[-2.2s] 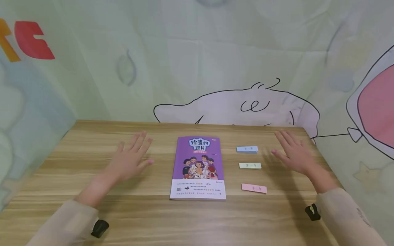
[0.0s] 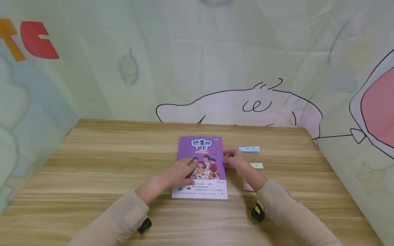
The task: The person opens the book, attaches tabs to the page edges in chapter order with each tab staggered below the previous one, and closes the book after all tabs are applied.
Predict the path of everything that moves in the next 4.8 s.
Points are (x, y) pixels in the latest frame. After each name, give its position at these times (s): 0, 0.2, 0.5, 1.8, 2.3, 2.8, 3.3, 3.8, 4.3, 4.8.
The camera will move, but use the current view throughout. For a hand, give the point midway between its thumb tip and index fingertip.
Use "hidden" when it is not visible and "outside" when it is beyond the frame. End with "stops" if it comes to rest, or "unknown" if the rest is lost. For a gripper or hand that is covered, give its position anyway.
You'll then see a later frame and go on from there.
purple paperback book: (200, 167) (200, 167) (200, 167) (200, 166) (199, 165) (198, 166) (198, 166) (188, 165) (178, 165) (177, 166)
left hand: (191, 171) (190, 171) (190, 171) (196, 173) (205, 162) (200, 152) (183, 150) (153, 146) (127, 159) (132, 165)
right hand: (215, 156) (215, 155) (215, 154) (214, 151) (207, 143) (195, 139) (185, 140) (169, 155) (163, 173) (161, 177)

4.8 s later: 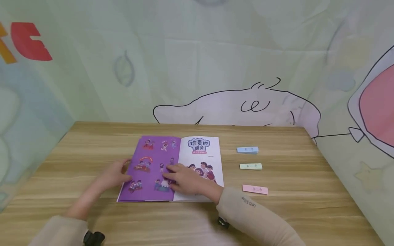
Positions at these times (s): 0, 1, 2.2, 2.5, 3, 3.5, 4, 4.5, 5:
left hand: (129, 168) (170, 164) (191, 182) stops
right hand: (159, 179) (166, 190) (203, 167) (210, 159) (212, 157) stops

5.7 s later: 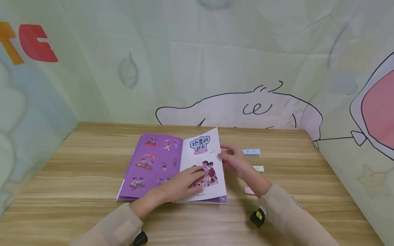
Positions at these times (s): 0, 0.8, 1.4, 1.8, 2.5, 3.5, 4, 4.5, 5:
left hand: (199, 178) (202, 158) (190, 160) (175, 162) (138, 165) (136, 165) (168, 161) (172, 156) (183, 163)
right hand: (211, 150) (195, 146) (190, 150) (185, 156) (171, 175) (167, 189) (167, 189) (174, 183) (198, 156)

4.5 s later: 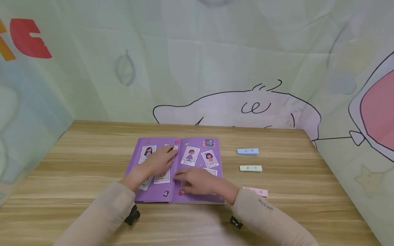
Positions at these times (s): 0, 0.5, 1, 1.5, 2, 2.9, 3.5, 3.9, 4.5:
left hand: (170, 155) (181, 162) (185, 173) (186, 176) unknown
right hand: (171, 182) (196, 155) (212, 149) (211, 151) (213, 150) (202, 142) (184, 147) (180, 151) (176, 161)

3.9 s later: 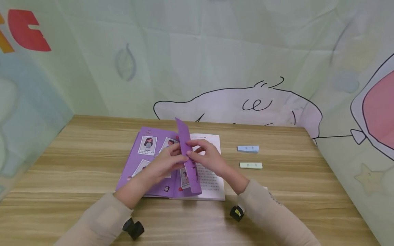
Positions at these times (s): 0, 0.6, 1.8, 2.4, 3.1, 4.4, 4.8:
left hand: (181, 150) (157, 152) (133, 147) (172, 159) (175, 148) (184, 151) (184, 151)
right hand: (180, 148) (177, 157) (166, 184) (165, 187) (165, 188) (178, 192) (178, 205)

